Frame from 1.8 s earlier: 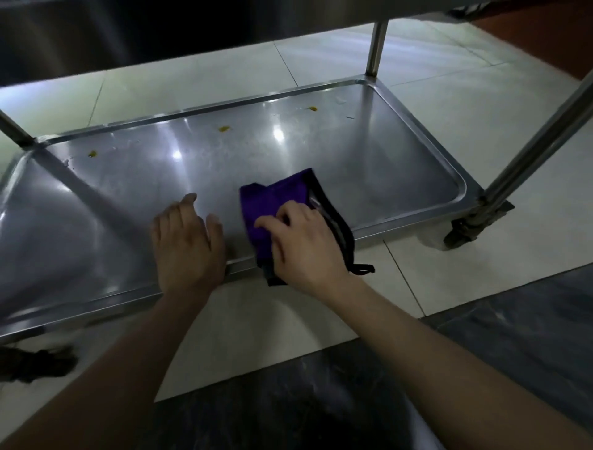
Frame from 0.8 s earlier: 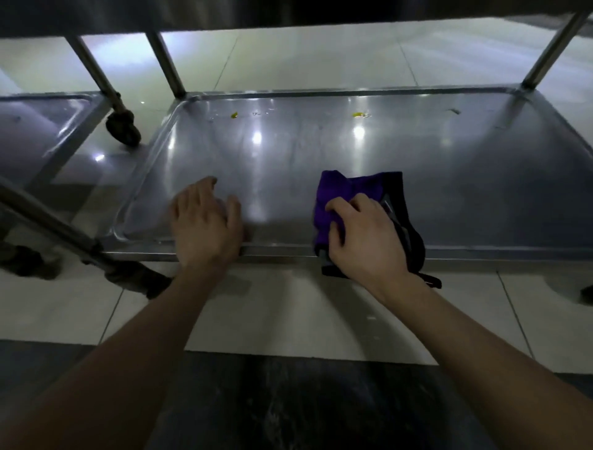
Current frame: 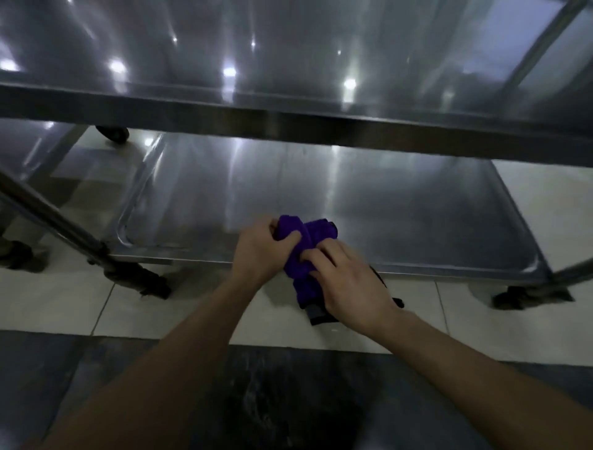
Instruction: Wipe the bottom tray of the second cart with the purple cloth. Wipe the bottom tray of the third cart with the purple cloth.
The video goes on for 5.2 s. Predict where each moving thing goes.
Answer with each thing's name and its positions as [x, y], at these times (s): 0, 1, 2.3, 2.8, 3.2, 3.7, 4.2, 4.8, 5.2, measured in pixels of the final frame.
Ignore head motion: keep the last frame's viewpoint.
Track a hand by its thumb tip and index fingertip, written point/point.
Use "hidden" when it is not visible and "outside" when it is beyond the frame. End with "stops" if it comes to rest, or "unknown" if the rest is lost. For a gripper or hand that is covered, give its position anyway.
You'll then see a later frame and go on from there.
purple cleaning cloth: [310, 263] hidden hidden outside outside outside outside outside [417, 89]

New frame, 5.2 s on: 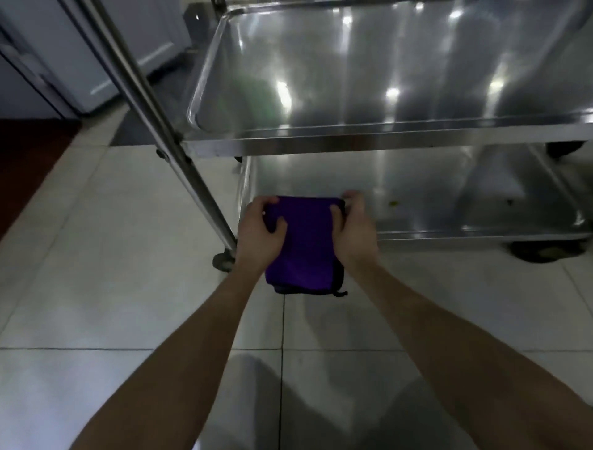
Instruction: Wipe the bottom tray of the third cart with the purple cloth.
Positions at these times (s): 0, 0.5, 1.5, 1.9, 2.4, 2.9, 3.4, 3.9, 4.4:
purple cleaning cloth: [306, 244] [306, 217] [291, 184] [268, 189] [277, 207] [282, 213] [368, 197] [377, 211] [332, 196]
left hand: [279, 219]/[278, 201] [239, 220]/[207, 221] [221, 201]/[220, 219] [220, 203]/[221, 220] [220, 205]/[221, 221] [223, 204]/[225, 213] [306, 221]/[293, 223] [303, 210]/[285, 199] [298, 211]/[284, 196]
right hand: [338, 203]/[342, 197] [274, 227]/[289, 201] [268, 192]/[278, 174] [256, 191]/[249, 180] [274, 212]/[262, 203] [275, 223]/[265, 214] [352, 203]/[354, 187] [370, 213]/[365, 199] [322, 204]/[314, 193]

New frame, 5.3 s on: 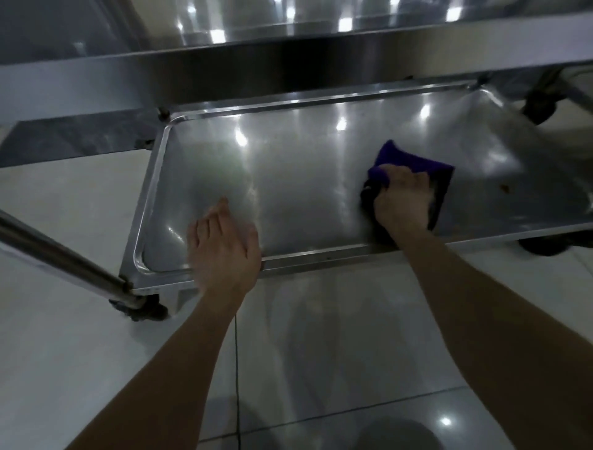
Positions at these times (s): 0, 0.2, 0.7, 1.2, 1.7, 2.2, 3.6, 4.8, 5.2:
purple cleaning cloth: [407, 188] [325, 214] [391, 199] [396, 195] [388, 182] [397, 177] [499, 195] [529, 195] [414, 212]
left hand: [243, 223]/[218, 203] [244, 222]/[220, 204] [280, 225]/[265, 205] [353, 197]/[332, 184] [356, 199]/[328, 185] [359, 198]/[329, 184] [453, 184]/[415, 166] [345, 205]/[325, 190] [313, 205]/[297, 189]
right hand: [387, 189]/[383, 170] [316, 235]/[300, 216] [386, 220]/[373, 184] [404, 211]/[386, 190] [393, 199]/[369, 186] [412, 195]/[386, 183] [504, 217]/[478, 197] [520, 209]/[499, 185] [409, 235]/[388, 209]

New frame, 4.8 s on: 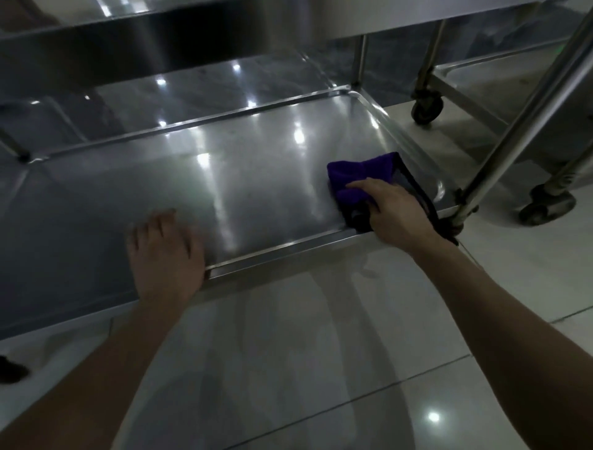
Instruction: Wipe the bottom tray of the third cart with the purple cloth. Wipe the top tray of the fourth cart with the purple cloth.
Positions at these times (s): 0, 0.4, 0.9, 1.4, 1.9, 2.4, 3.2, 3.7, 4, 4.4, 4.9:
purple cleaning cloth: [378, 193] [258, 226] [214, 178] [185, 235] [176, 253] [93, 210] [75, 298] hidden hidden hidden hidden
left hand: [187, 227]/[170, 213] [151, 231]/[138, 216] [113, 236]/[95, 225] [100, 238]/[95, 233] [18, 276]/[9, 255] [7, 272]/outside outside/[6, 318] unknown
right hand: [372, 208]/[352, 187] [256, 250]/[232, 226] [204, 187]/[184, 176] [182, 262]/[159, 246] [154, 273]/[142, 245] [78, 224]/[64, 208] [76, 297]/[67, 275] unknown

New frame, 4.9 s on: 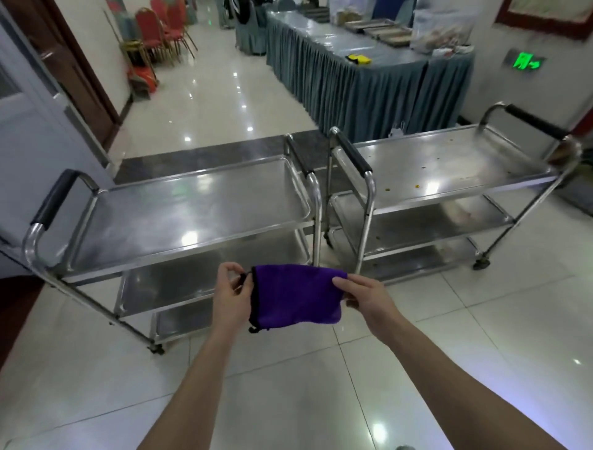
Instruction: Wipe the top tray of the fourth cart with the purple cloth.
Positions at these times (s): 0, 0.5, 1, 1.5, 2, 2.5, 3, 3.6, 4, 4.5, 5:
purple cleaning cloth: [296, 296] [425, 258] [447, 225] [432, 196] [408, 184] [405, 189] [376, 177] [352, 157] [374, 189] [396, 180] [351, 156]
left hand: [249, 277]/[243, 273] [371, 247]/[371, 248] [416, 224]/[411, 212] [399, 192]/[399, 185] [371, 162]/[372, 161] [356, 145]/[343, 138] [347, 146]/[339, 137] [348, 147]/[340, 137] [351, 155]/[341, 139] stops
right hand: [335, 282]/[331, 281] [456, 242]/[457, 249] [471, 206]/[468, 207] [455, 180]/[455, 180] [410, 188]/[408, 183] [394, 196]/[397, 181] [365, 183]/[365, 171] [342, 160]/[341, 155] [361, 194]/[360, 184] [387, 183]/[387, 174] [340, 158]/[339, 153]

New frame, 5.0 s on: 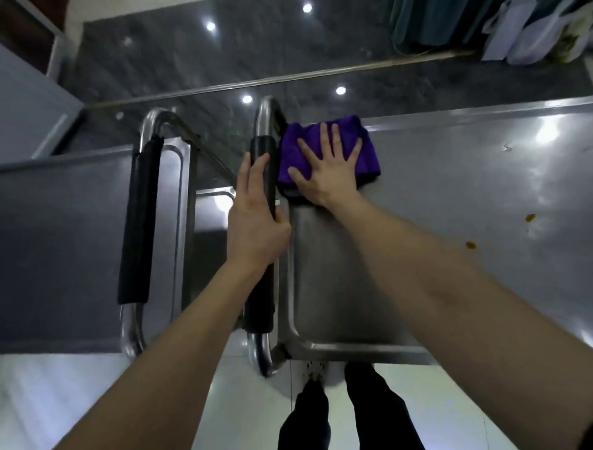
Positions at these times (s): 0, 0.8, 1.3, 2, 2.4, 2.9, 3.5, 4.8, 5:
purple cleaning cloth: [328, 158] [496, 312] [482, 309] [467, 242] [463, 143] [533, 167] outside outside outside
left hand: [279, 207]/[265, 154] [287, 206]/[282, 161] [410, 261]/[416, 179] [406, 248]/[411, 175] [410, 265]/[409, 178] [413, 266]/[412, 179] [411, 267]/[407, 197] [529, 247]/[527, 169] [524, 248]/[523, 170]
right hand: [294, 168]/[307, 141] [462, 317]/[484, 281] [438, 318]/[468, 277] [437, 263]/[442, 222] [433, 160]/[430, 132] [508, 186]/[497, 155] [574, 316]/[570, 276] outside/[586, 273] outside/[581, 125]

